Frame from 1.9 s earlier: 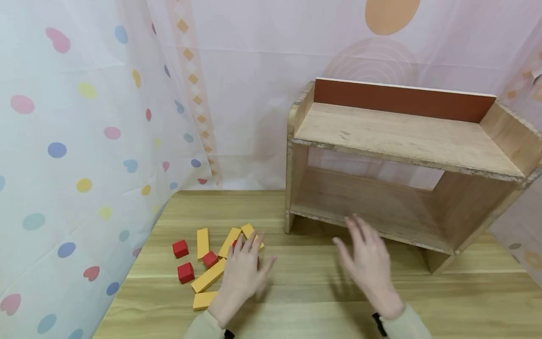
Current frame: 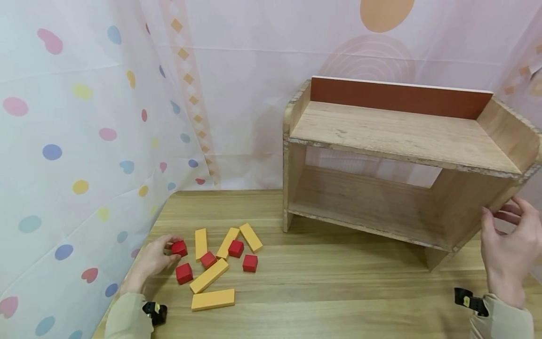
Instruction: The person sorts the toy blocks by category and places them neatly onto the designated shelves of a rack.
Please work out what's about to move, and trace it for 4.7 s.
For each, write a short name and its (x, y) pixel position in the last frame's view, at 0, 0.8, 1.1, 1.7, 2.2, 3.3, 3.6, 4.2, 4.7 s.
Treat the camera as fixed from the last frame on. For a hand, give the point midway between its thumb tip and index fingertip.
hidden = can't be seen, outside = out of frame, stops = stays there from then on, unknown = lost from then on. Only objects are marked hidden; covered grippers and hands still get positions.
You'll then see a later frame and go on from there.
red cube: (180, 249) (194, 232) (205, 224) (228, 210) (255, 197) (290, 181) (301, 172) (322, 150) (338, 138)
left hand: (170, 248) (184, 231) (195, 223) (218, 211) (245, 199) (276, 183) (285, 174) (307, 151) (323, 141)

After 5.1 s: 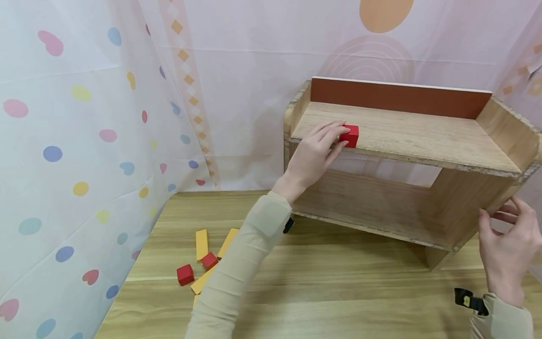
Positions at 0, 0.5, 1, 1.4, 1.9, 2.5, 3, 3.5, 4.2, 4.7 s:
red cube: (350, 136) (357, 135) (384, 138) (411, 141) (430, 140) stops
left hand: (334, 137) (341, 139) (368, 143) (392, 151) (414, 156) (400, 161) (343, 192) (299, 218) (263, 243) (249, 257)

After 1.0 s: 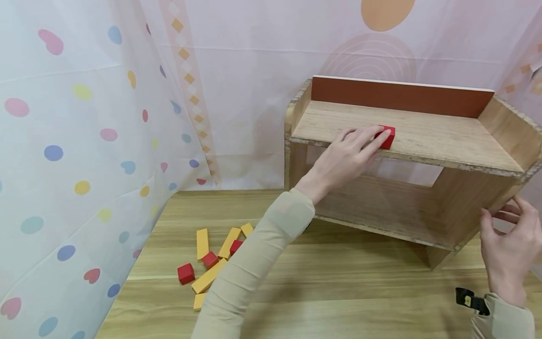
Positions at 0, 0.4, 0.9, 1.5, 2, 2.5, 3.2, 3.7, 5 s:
red cube: (385, 137) (412, 140) (432, 140) stops
left hand: (369, 143) (393, 150) (416, 155) (402, 160) (344, 191) (300, 217) (263, 242) (249, 256) (247, 254)

